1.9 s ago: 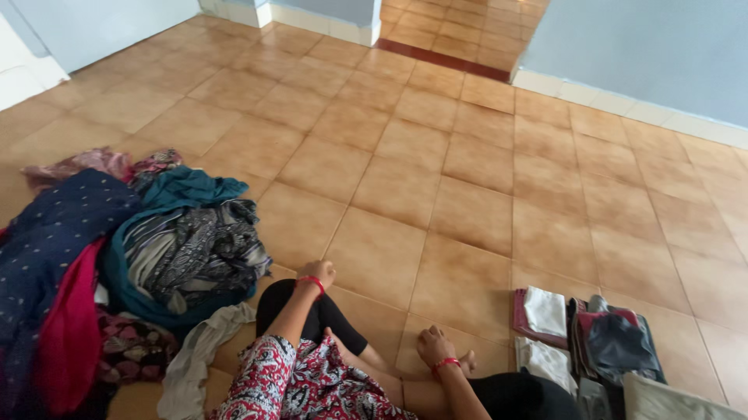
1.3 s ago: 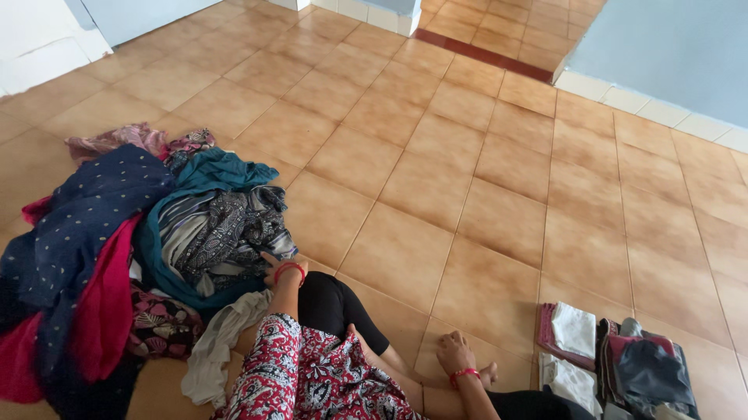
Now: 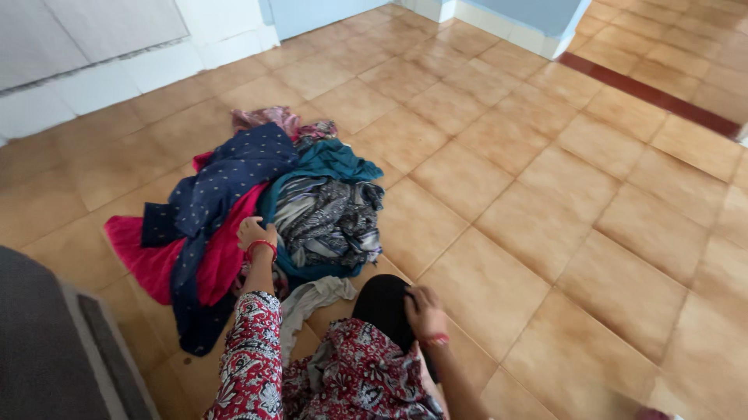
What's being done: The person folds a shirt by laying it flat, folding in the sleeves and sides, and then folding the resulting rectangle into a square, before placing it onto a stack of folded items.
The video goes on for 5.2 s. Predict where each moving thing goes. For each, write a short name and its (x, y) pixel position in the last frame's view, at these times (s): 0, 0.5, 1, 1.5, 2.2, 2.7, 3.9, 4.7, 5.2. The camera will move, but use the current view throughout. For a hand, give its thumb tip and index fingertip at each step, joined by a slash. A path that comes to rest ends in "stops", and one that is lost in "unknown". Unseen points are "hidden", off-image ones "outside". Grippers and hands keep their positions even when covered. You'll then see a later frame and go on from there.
navy blue patterned shirt: (224, 187) (221, 185) (225, 183) (358, 244) (535, 330) (548, 339) (587, 397) outside outside
left hand: (270, 221)/(259, 215) (214, 236)/(186, 226) (276, 224)/(275, 226) (434, 295)/(435, 286) (448, 323)/(457, 309) (457, 327)/(460, 310) (516, 325)/(516, 312) (573, 295)/(552, 285) (552, 299)/(563, 305)
right hand: (409, 300)/(410, 293) (337, 278)/(338, 259) (334, 271)/(345, 249) (427, 266)/(421, 272) (549, 410)/outside (503, 395)/(503, 394) outside outside outside

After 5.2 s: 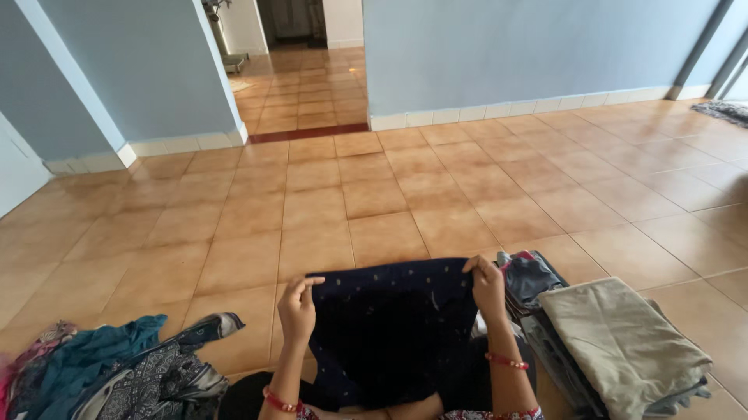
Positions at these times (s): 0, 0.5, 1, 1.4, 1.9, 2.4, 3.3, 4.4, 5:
navy blue patterned shirt: (392, 327) (384, 330) (381, 342) (375, 344) (368, 349) (366, 338) (328, 324) (371, 278) (369, 275)
left hand: (310, 279)/(317, 276) (321, 315)/(320, 293) (316, 318)/(311, 306) (331, 325)/(324, 317) (368, 330)/(361, 325) (378, 347)/(370, 339) (299, 338)/(303, 328) (344, 376)/(332, 349) (337, 339)/(323, 331)
right hand: (476, 268)/(467, 269) (443, 301)/(442, 284) (442, 304)/(443, 293) (420, 319)/(422, 311) (394, 336)/(391, 327) (381, 344)/(383, 332) (392, 308)/(385, 295) (393, 353)/(392, 349) (383, 352)/(381, 347)

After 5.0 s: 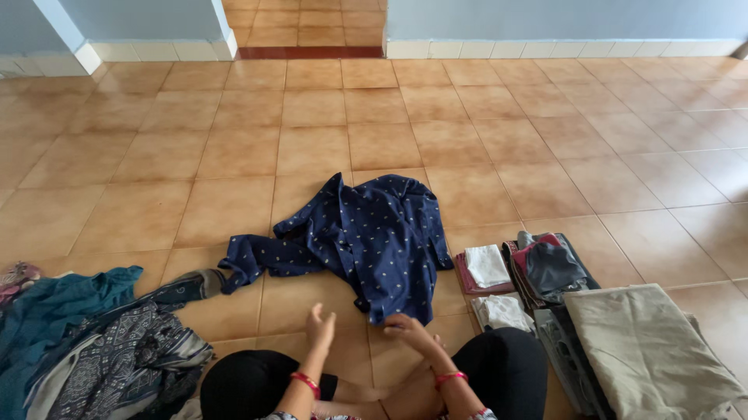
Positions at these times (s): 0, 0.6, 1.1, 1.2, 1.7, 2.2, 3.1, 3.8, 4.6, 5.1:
navy blue patterned shirt: (374, 243) (374, 247) (347, 298) (342, 306) (329, 314) (307, 348) (322, 346) (313, 358) (315, 347) (324, 330)
left hand: (334, 307)/(319, 296) (335, 305)/(331, 304) (192, 396)/(196, 387) (192, 400)/(194, 390) (210, 408)/(211, 385) (224, 348)/(225, 348) outside outside (237, 299)/(236, 297) (232, 303)/(232, 299)
right hand: (383, 329)/(381, 321) (486, 290)/(482, 275) (529, 348)/(528, 344) (530, 357)/(531, 355) (330, 411)/(327, 373) outside outside outside (323, 335)/(322, 332) (270, 273)/(270, 260)

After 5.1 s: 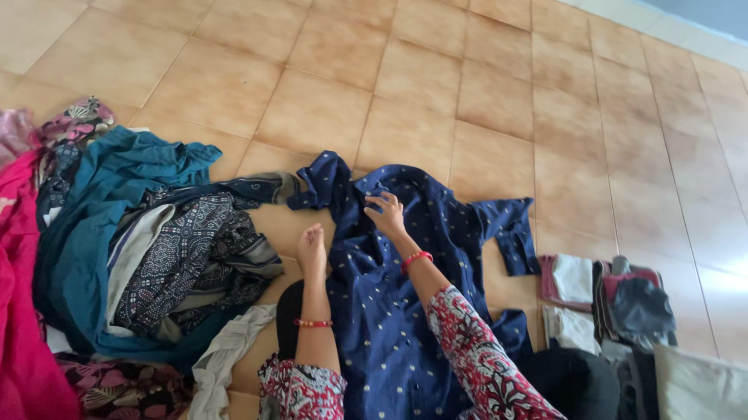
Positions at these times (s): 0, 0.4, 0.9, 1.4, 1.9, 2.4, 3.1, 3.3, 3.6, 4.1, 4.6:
navy blue patterned shirt: (403, 286) (405, 281) (410, 267) (392, 260) (394, 264) (405, 277) (406, 295) (409, 300) (426, 316) (422, 317) (431, 319)
left hand: (320, 225)/(319, 221) (321, 227)/(320, 222) (358, 252)/(342, 244) (331, 234)/(322, 227) (337, 241)/(332, 230) (327, 247)/(324, 230) (504, 405)/(495, 371) outside/(488, 406) outside outside (454, 399)/(449, 398)
right hand: (366, 210)/(368, 196) (437, 202)/(443, 197) (335, 204)/(334, 194) (313, 159)/(311, 142) (374, 205)/(378, 202) (482, 246)/(485, 248) (529, 316)/(522, 320) (570, 342)/(561, 331) (625, 374)/(632, 362) outside outside

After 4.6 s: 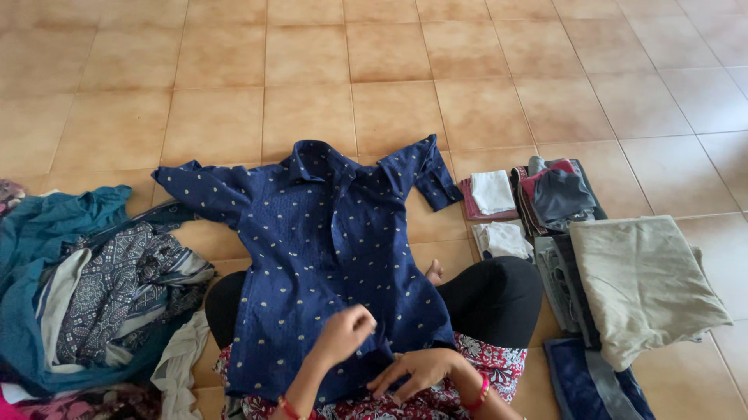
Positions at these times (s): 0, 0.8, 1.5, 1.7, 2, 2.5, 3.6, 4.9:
navy blue patterned shirt: (330, 262) (330, 259) (341, 230) (345, 194) (355, 194) (359, 195) (360, 184) (355, 182)
left hand: (371, 322)/(369, 323) (313, 248)/(306, 236) (259, 187)/(247, 169) (273, 175)/(259, 154) (313, 228)/(293, 207) (322, 290)/(309, 278) (377, 258)/(379, 249) (380, 244)/(382, 248)
right hand: (398, 404)/(377, 397) (383, 201)/(385, 192) (387, 134)/(393, 137) (383, 120)/(400, 93) (410, 209)/(427, 186) (447, 231)/(457, 217) (394, 261)/(393, 250) (386, 248)/(387, 243)

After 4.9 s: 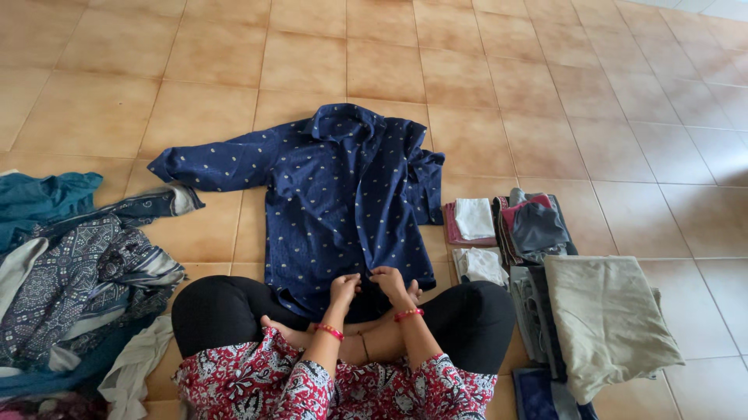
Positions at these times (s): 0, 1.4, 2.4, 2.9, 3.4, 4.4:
left hand: (361, 270)/(362, 274) (360, 268)/(362, 274) (362, 269)/(362, 271) (363, 275)/(357, 280) (362, 268)/(364, 278) (309, 273)/(306, 269)
right hand: (367, 275)/(368, 270) (362, 274)/(365, 275) (364, 276)/(367, 270) (366, 279)/(365, 275) (363, 271)/(361, 267) (406, 265)/(411, 258)

